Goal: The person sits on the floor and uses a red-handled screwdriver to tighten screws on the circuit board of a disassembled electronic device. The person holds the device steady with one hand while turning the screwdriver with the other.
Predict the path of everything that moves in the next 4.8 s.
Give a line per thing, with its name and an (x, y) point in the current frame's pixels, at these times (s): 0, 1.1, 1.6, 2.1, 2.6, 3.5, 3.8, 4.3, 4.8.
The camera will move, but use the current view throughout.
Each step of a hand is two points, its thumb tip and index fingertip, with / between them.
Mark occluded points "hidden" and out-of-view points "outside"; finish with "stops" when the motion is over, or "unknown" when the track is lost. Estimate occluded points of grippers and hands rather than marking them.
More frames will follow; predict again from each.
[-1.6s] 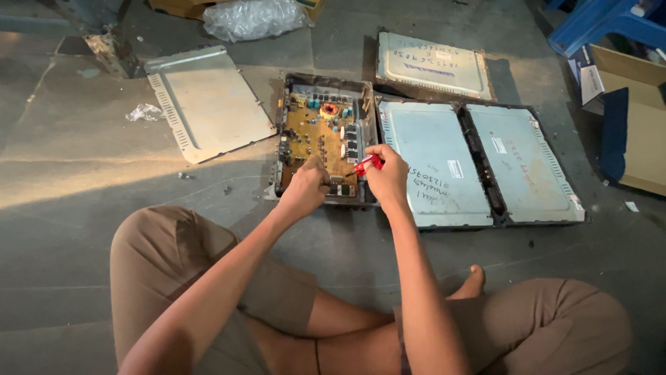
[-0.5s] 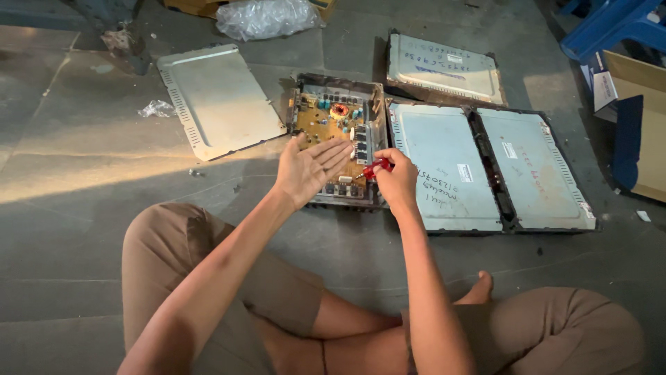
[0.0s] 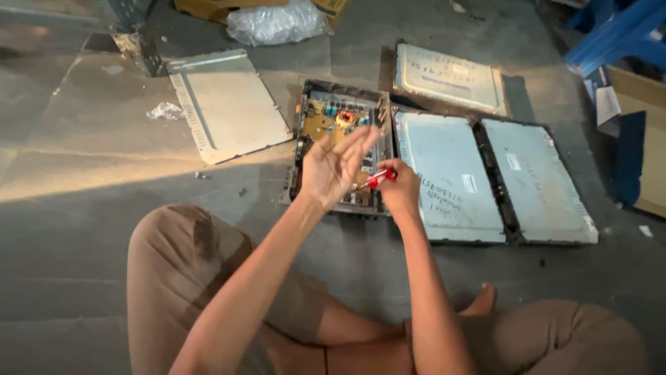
red-handled screwdriver: (379, 178) (382, 173) (380, 174) (383, 171) (411, 169) (403, 170) stops
left hand: (328, 128)/(368, 124) (324, 137)/(337, 145) (249, 162)/(249, 162) (242, 168)/(241, 166) (305, 175)/(297, 153) (301, 179)/(296, 162) (301, 179)/(297, 159) (299, 178)/(294, 165) (299, 177)/(294, 165)
right hand: (383, 176)/(382, 165) (385, 174)/(382, 162) (381, 172)/(379, 161) (383, 171)/(382, 160) (417, 160)/(421, 157) (403, 164)/(410, 158) stops

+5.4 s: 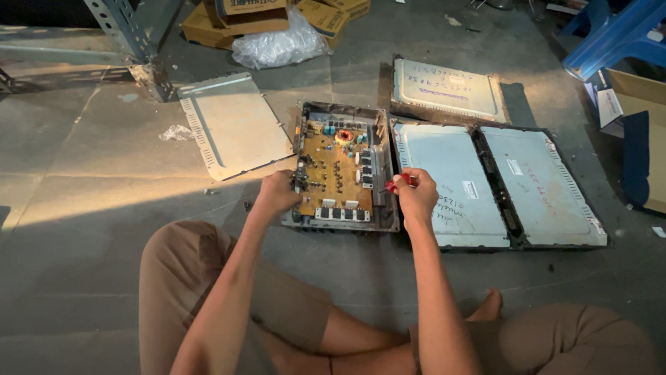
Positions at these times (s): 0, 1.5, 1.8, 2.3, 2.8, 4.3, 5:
red-handled screwdriver: (398, 183) (387, 178) (388, 178) (388, 177) (380, 174) (378, 169) (373, 169)
left hand: (300, 197)/(294, 182) (304, 198)/(293, 183) (304, 198)/(293, 180) (304, 198)/(292, 183) (305, 198)/(292, 182) (312, 174)/(307, 165) (370, 178)/(371, 165)
right hand: (397, 178)/(403, 172) (387, 180)/(393, 167) (387, 178)/(394, 164) (385, 177)/(393, 163) (374, 172)/(377, 156) stops

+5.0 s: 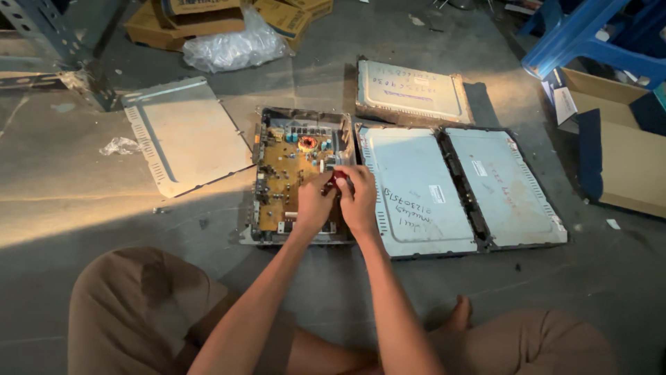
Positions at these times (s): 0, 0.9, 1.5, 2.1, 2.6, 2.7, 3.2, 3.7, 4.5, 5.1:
right hand: (339, 180)/(338, 169) (338, 175)/(345, 167) (340, 175)/(343, 167) (342, 175)/(339, 162) (346, 173)/(344, 163) (341, 174)/(342, 165) (341, 174)/(352, 166) (339, 175)/(343, 164) (345, 172)/(344, 161) (338, 174)/(338, 160)

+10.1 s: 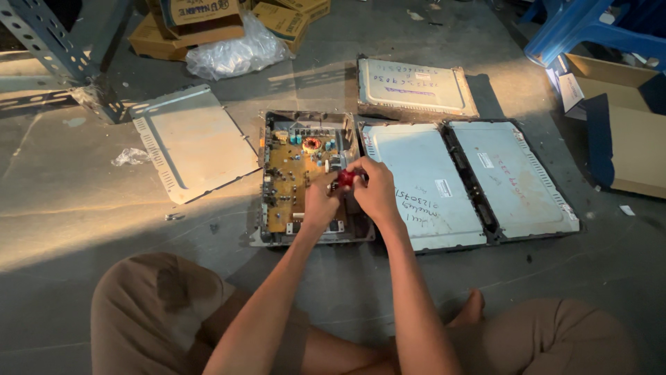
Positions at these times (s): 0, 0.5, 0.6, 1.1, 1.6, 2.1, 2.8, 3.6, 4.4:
right hand: (354, 176)/(351, 168) (353, 176)/(349, 162) (347, 175)/(347, 159) (341, 177)/(348, 161) (339, 177)/(351, 165) (342, 175)/(353, 167) (353, 181)/(345, 169) (343, 176)/(350, 165) (352, 182)/(347, 168)

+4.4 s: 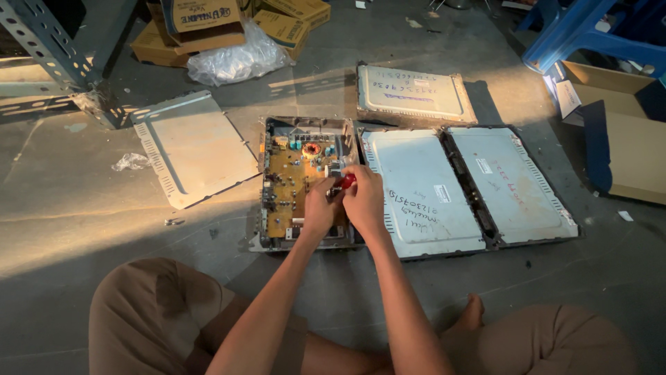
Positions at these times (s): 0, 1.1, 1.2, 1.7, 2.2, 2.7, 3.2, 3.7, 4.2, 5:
right hand: (350, 186)/(345, 172) (347, 180)/(347, 168) (347, 182)/(343, 165) (347, 181)/(342, 169) (328, 188)/(340, 177) (336, 185)/(343, 170) (361, 183)/(346, 170) (345, 180)/(346, 166) (348, 181)/(343, 171) (340, 181)/(347, 177)

